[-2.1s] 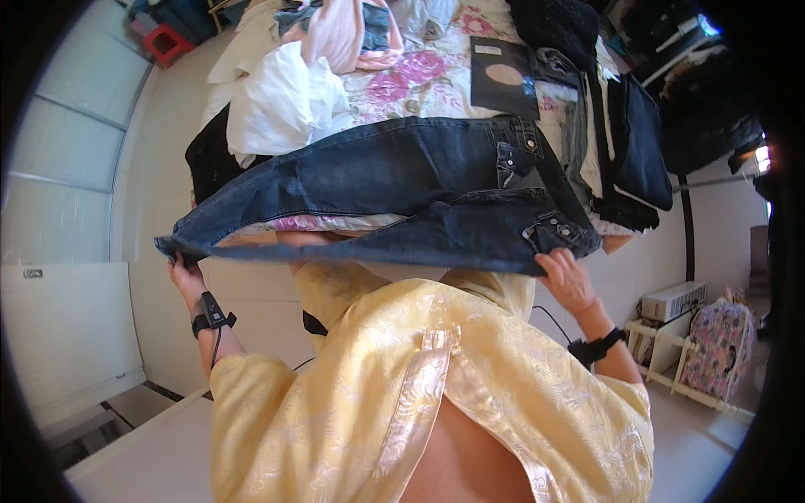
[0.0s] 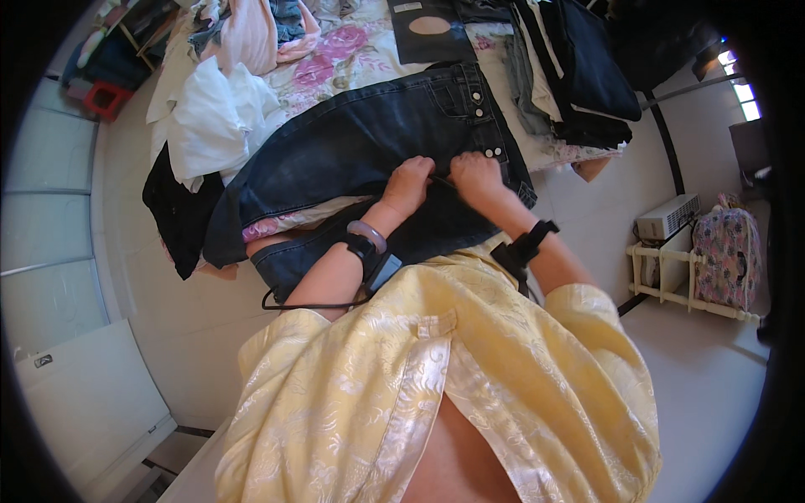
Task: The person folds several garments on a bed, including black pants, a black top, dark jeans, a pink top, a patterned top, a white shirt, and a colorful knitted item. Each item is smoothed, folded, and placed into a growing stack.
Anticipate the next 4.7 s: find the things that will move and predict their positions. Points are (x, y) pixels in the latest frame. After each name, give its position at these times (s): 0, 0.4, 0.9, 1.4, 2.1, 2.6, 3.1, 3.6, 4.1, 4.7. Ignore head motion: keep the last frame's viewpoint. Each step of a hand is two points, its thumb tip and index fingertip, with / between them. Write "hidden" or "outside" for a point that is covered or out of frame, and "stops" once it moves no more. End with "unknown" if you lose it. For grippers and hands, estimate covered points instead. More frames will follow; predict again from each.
dark blue jeans: (377, 170) (385, 172) (409, 171) (398, 171) (396, 174) (400, 167) (398, 171) (425, 164) (402, 163) (355, 191)
left hand: (426, 180)/(428, 172) (420, 172)/(425, 168) (485, 154)/(485, 140) (500, 148)/(494, 147) (504, 149)/(495, 145) (498, 137)/(497, 142) (487, 170)/(481, 157) (465, 61)/(465, 59) (387, 68)/(389, 42) (239, 239)/(205, 231)
right hand: (461, 173)/(470, 167) (535, 148)/(533, 146) (499, 173)/(504, 164) (503, 158)/(511, 153) (504, 150)/(509, 141) (506, 145)/(512, 137) (493, 163)/(497, 159) (525, 194)/(531, 196) (520, 173)/(531, 168) (443, 96)/(443, 81)

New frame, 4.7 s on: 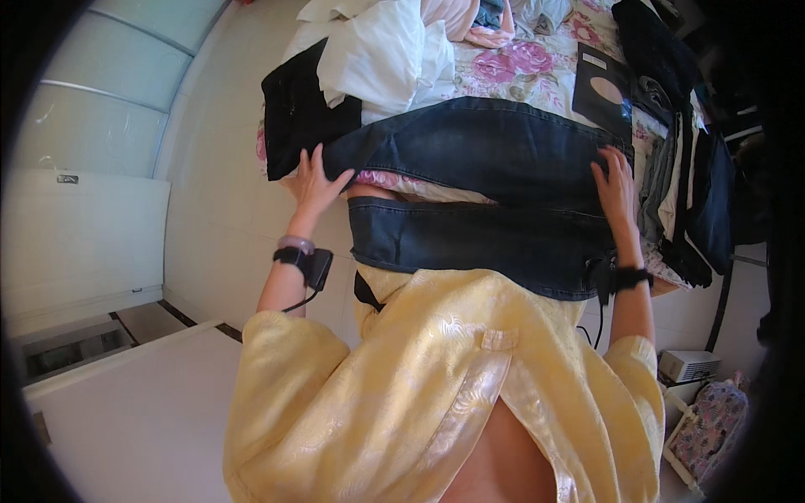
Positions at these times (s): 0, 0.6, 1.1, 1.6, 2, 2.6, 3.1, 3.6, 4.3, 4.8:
dark blue jeans: (484, 195) (503, 199) (501, 197) (497, 239) (490, 249) (498, 241) (471, 174) (516, 166) (447, 170) (510, 189)
left hand: (343, 172)/(315, 146) (321, 131)/(321, 125) (308, 139)/(310, 131) (314, 249)/(319, 234) (340, 249)/(358, 245) (276, 222)/(286, 205) (260, 182)/(270, 171) (467, 213)/(475, 179) (389, 183)/(360, 153) (411, 187)/(414, 170)
right hand: (597, 161)/(602, 149) (637, 215)/(638, 213) (616, 162)/(635, 155) (631, 271)/(634, 263) (624, 269)/(611, 265) (693, 248)/(686, 241) (643, 173)/(648, 173) (649, 160)/(645, 159) (486, 159)/(509, 129) (571, 182)/(557, 181)

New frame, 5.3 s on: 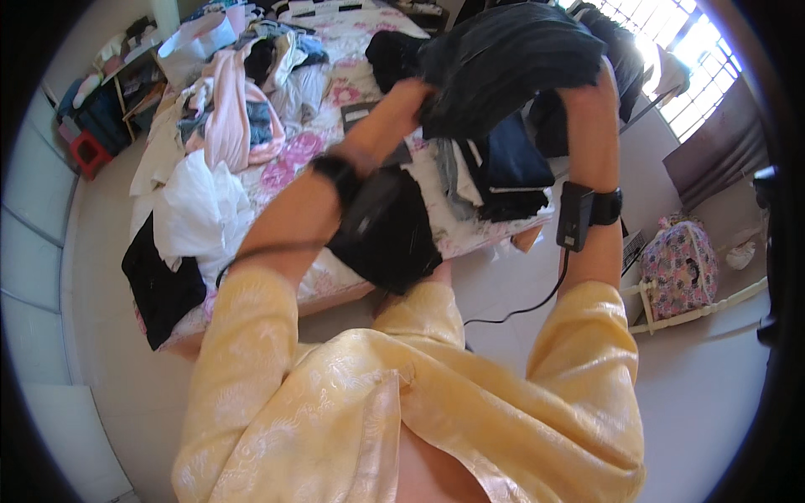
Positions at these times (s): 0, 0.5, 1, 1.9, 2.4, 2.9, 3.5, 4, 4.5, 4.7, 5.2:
dark blue jeans: (509, 69) (506, 151) stops
pink garment bundle: (233, 116) (233, 116) (233, 116) (233, 116) (237, 114) (274, 151) (279, 221) (296, 226) (260, 147) (157, 113) (169, 213)
left hand: (436, 88)/(446, 86) (491, 99)/(497, 91) (510, 133)/(510, 118) (254, 153)/(233, 126) (250, 135)/(239, 133) (341, 249)/(327, 248) (270, 328)/(264, 315) (270, 281)/(306, 267) (250, 196)/(238, 173) (137, 156)/(124, 146) (171, 247)/(169, 239)
right hand: (570, 50)/(561, 41) (508, 201)/(497, 199) (507, 128)/(516, 112) (361, 193)/(372, 167) unknown

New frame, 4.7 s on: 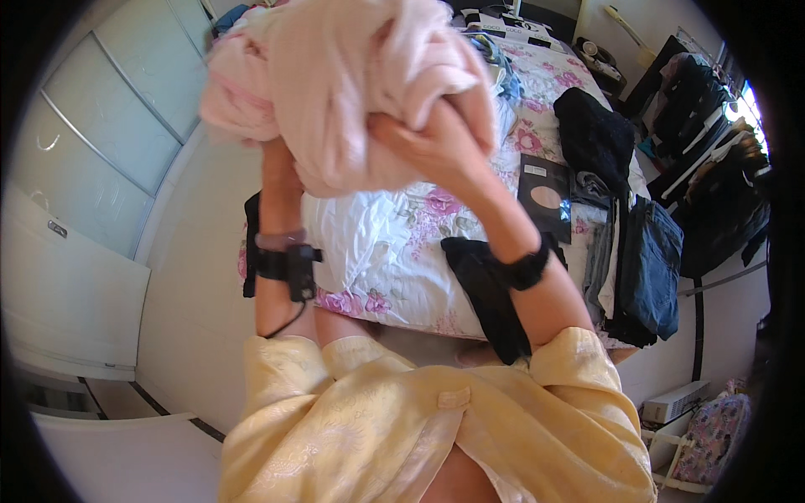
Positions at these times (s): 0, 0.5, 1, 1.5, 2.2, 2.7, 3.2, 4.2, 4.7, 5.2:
pink garment bundle: (352, 88) (316, 178) (320, 172) (305, 175) stops
black patterned top: (386, 88) (386, 88) (386, 88) (387, 89) (452, 194) (460, 247) (371, 255) (350, 235) (459, 183) (459, 204)
left hand: (310, 118)/(297, 101) (308, 214)/(307, 203) (350, 159)/(339, 155) (397, 111)/(388, 88) (462, 267)/(464, 264) (459, 304)/(454, 288) (293, 278)/(293, 274) (239, 165)/(252, 145) outside unknown
right hand: (374, 125)/(376, 97) (491, 244)/(500, 227) (502, 257)/(507, 242) (498, 263)/(505, 246) (498, 258)/(505, 237) (500, 280)/(494, 281) (419, 304)/(417, 294) (451, 181)/(453, 167) (683, 79)/(684, 58) (673, 95)/(680, 67)

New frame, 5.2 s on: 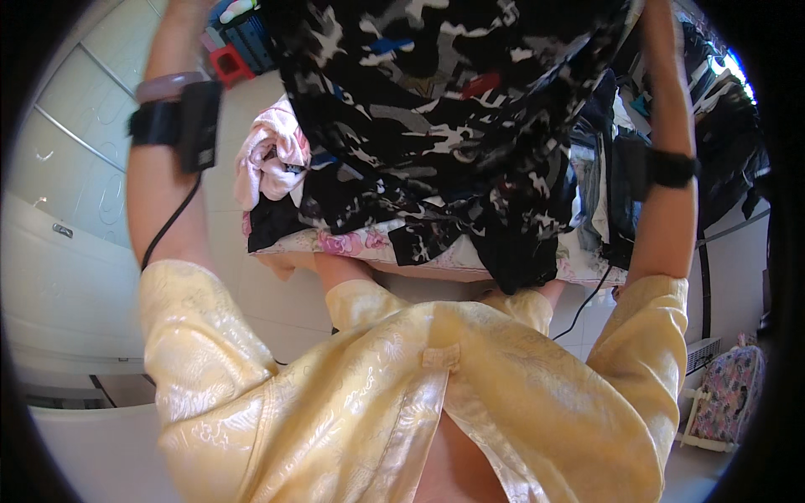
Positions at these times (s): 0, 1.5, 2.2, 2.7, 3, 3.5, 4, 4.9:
black patterned top: (440, 126) (444, 188) (442, 182) (447, 174) (446, 181) (443, 191) stops
white zippered garment: (378, 20) (378, 20) (378, 20) (378, 20) (378, 20) (378, 20) (412, 0) (383, 37)
right hand: (628, 20)/outside (596, 173)/(598, 160) (515, 213)/(510, 218) (552, 185)/(554, 178) (527, 174)/(535, 174) (484, 199)/(490, 182) (478, 214)/(484, 194) (479, 202)/(485, 183)

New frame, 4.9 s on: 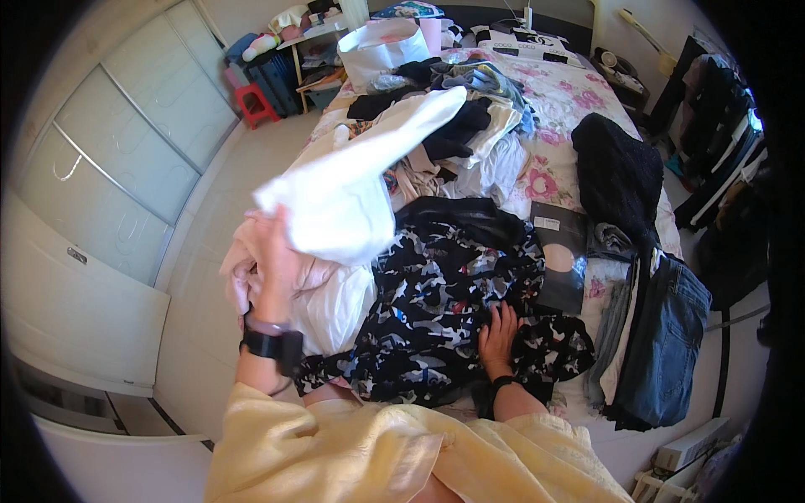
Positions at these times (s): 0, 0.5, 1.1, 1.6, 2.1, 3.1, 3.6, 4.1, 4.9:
white zippered garment: (346, 189) (290, 221) (282, 251) (433, 314) (437, 313) (487, 329) (342, 204) (339, 233) (340, 249)
left hand: (281, 210)/(284, 200) (185, 275)/(194, 263) (297, 339)/(312, 317) (406, 361)/(403, 345) (378, 312)/(369, 296) (394, 289)/(388, 292) (169, 260)/(174, 252) (256, 326)/(249, 305) (268, 252)/(261, 225)
right hand: (486, 328)/(495, 307) (489, 323)/(497, 304) (498, 316)/(505, 302) (506, 378)/(501, 367) (508, 370)/(507, 363) (610, 351)/(619, 341) (508, 86)/(524, 61) (500, 306)/(514, 281) (495, 322)/(507, 305)

